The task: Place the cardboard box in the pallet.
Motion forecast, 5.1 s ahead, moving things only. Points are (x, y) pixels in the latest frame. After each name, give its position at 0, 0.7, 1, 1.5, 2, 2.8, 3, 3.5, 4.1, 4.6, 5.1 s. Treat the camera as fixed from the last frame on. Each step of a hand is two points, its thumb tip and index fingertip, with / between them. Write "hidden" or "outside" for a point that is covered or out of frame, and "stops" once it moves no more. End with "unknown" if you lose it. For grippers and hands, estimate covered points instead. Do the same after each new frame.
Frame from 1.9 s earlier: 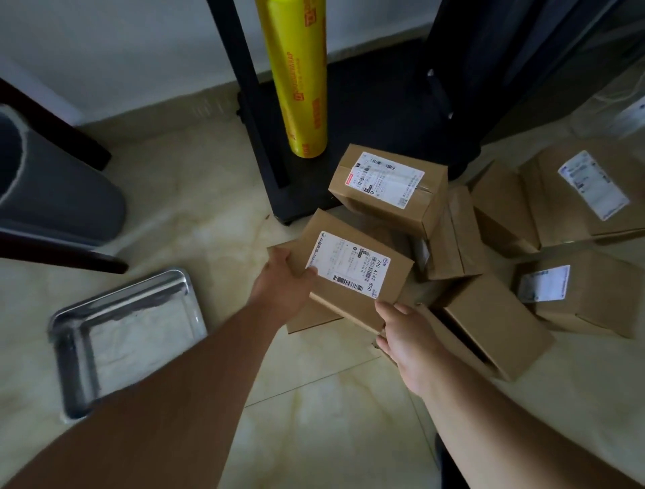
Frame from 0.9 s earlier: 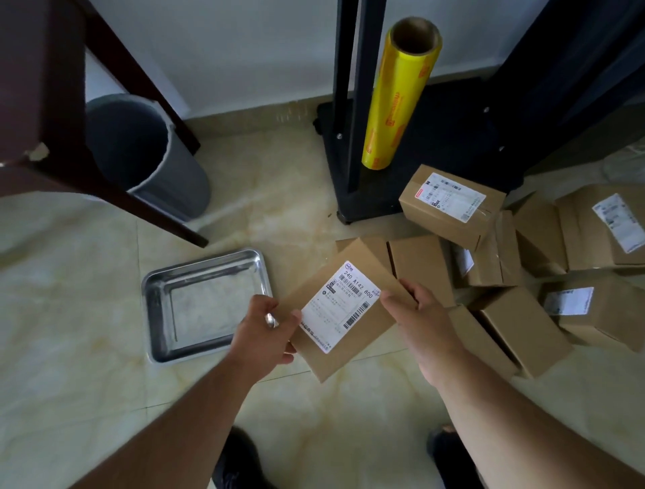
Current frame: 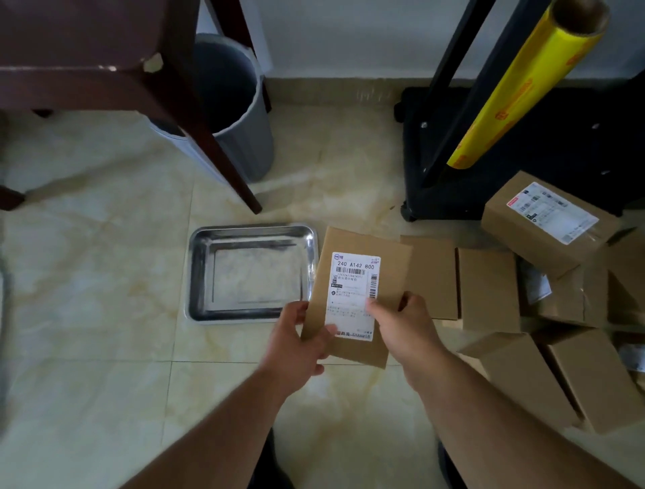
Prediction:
cardboard box with white shipping label: (356, 295) (284, 293) (265, 282) (247, 283) (233, 278) (227, 274) (227, 276) (226, 273) (221, 271) stops
left hand: (334, 324)/(316, 306) (257, 320)/(243, 309) (236, 305)/(226, 295) (217, 307)/(208, 296) (202, 302)/(193, 293) (198, 295)/(192, 288) (198, 296)/(193, 289) (200, 293)/(194, 287) (198, 298)/(178, 291) (249, 325)/(226, 319) (381, 312)/(357, 300)
right hand: (370, 298)/(381, 290) (289, 307)/(306, 299) (270, 301)/(278, 284) (250, 305)/(263, 293) (235, 298)/(247, 287) (231, 293)/(240, 281) (231, 293)/(240, 284) (232, 289)/(240, 278) (232, 288)/(250, 275) (328, 315)/(349, 304) (439, 318)/(457, 312)

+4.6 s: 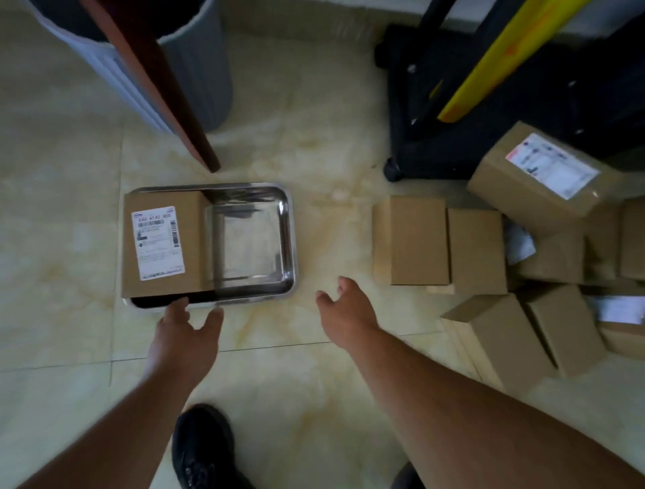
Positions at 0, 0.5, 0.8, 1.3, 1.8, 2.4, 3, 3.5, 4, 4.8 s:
plain brown cardboard box: (411, 241) (411, 241) (411, 241) (411, 241) (397, 232) (345, 227) (287, 231) (258, 233) (248, 236) (251, 238)
left hand: (219, 308)/(187, 302) (380, 281)/(349, 269) (408, 274)/(377, 257) (404, 276)/(390, 258) (375, 268)/(368, 255) (317, 270)/(311, 254) (255, 279)/(250, 263) (226, 279)/(219, 263) (218, 280)/(212, 266) (222, 285)/(212, 267)
right hand: (320, 288)/(341, 275) (439, 284)/(453, 277) (443, 275)/(450, 270) (435, 273)/(439, 273) (423, 271)/(432, 267) (372, 266)/(386, 262) (311, 269)/(320, 250) (279, 269)/(291, 249) (268, 270)/(285, 250) (277, 274)/(289, 250)

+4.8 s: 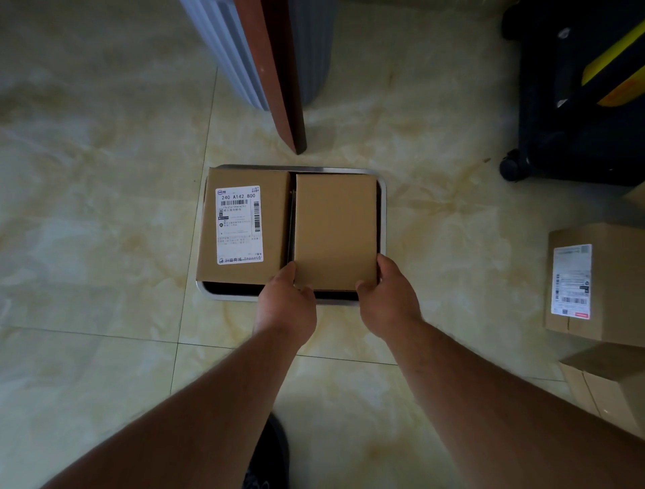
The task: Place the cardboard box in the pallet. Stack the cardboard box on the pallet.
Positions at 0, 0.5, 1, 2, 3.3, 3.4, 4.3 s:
cardboard box with red-marked label: outside outside outside (588, 189) (541, 186) (526, 188) (354, 215)
left hand: (300, 283)/(290, 259) (321, 304)/(300, 274) (462, 335)/(432, 301) outside outside outside (363, 248)/(323, 222)
right hand: (364, 278)/(379, 251) (375, 291)/(390, 271) (540, 342)/(553, 321) outside outside outside (456, 241)/(426, 243)

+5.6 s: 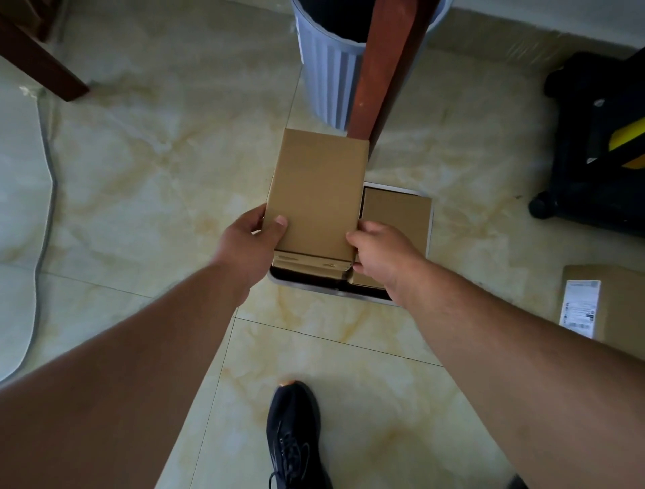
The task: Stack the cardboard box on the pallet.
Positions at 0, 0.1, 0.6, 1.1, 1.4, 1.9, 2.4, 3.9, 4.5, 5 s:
cardboard box with red-marked label: (316, 197) (318, 199) (316, 211) (312, 211) (301, 209) stops
brown cardboard box with side label: (605, 305) (605, 305) (605, 305) (605, 305) (605, 305) (605, 305) (605, 305) (537, 284) (450, 252) (405, 239)
left hand: (279, 215)/(276, 203) (281, 216)/(274, 203) (281, 232)/(275, 217) (288, 233)/(256, 209) (329, 236)/(299, 198) (513, 320)/(475, 283) (627, 368)/(579, 330) (571, 325)/(563, 317) (467, 294)/(459, 283) (411, 279)/(395, 265)
right hand: (348, 235)/(337, 235) (349, 239)/(335, 239) (345, 248)/(335, 237) (352, 242)/(340, 241) (401, 252)/(403, 244) (560, 339)/(544, 339) outside (639, 343)/(638, 332) (539, 303)/(541, 283) (472, 282)/(475, 263)

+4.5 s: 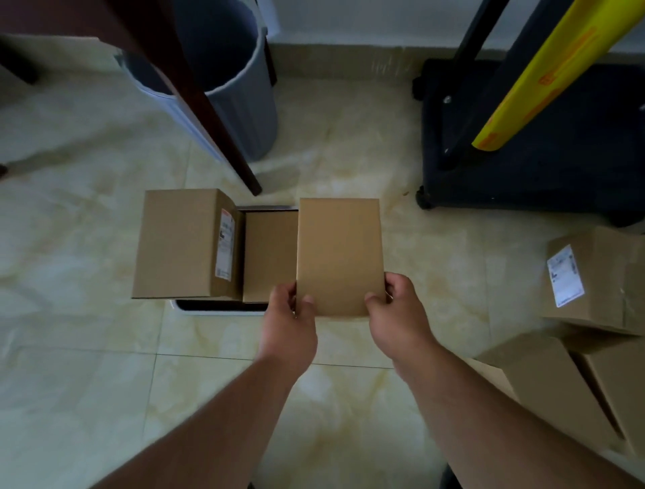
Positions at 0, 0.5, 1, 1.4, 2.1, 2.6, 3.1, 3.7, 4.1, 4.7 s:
brown cardboard box with side label: (341, 256) (298, 251) (290, 252) (287, 246) (274, 241) (267, 243) (277, 231) stops
plain brown cardboard box: (549, 388) (549, 388) (549, 388) (549, 388) (549, 388) (549, 388) (549, 388) (549, 388) (550, 395) (521, 380)
left hand: (304, 294)/(302, 284) (264, 289)/(255, 278) (257, 294)/(260, 309) (249, 288)/(263, 310) (234, 280)/(248, 303) (238, 286)/(258, 309) (373, 361)/(352, 354) (548, 410)/(498, 395) (577, 430)/(524, 414) (522, 403)/(516, 376)
right hand: (373, 290)/(379, 271) (322, 282)/(330, 263) (309, 281)/(314, 269) (300, 280)/(301, 272) (288, 276)/(288, 270) (290, 277)/(297, 271) (443, 344)/(456, 340) (604, 400)/(615, 390) (596, 401)/(593, 385) (569, 382)/(560, 378)

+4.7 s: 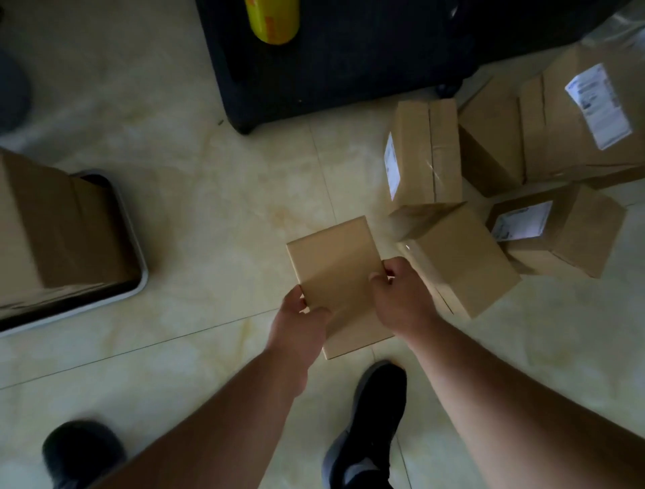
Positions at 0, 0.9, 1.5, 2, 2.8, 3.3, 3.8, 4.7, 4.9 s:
plain brown cardboard box: (341, 285) outside outside outside outside outside outside outside outside
left hand: (328, 310)/(323, 285) outside outside outside outside outside outside outside (145, 272)/(139, 239)
right hand: (377, 273)/(376, 271) outside outside outside outside outside outside (149, 242)/(190, 230) (301, 262)/(329, 249)

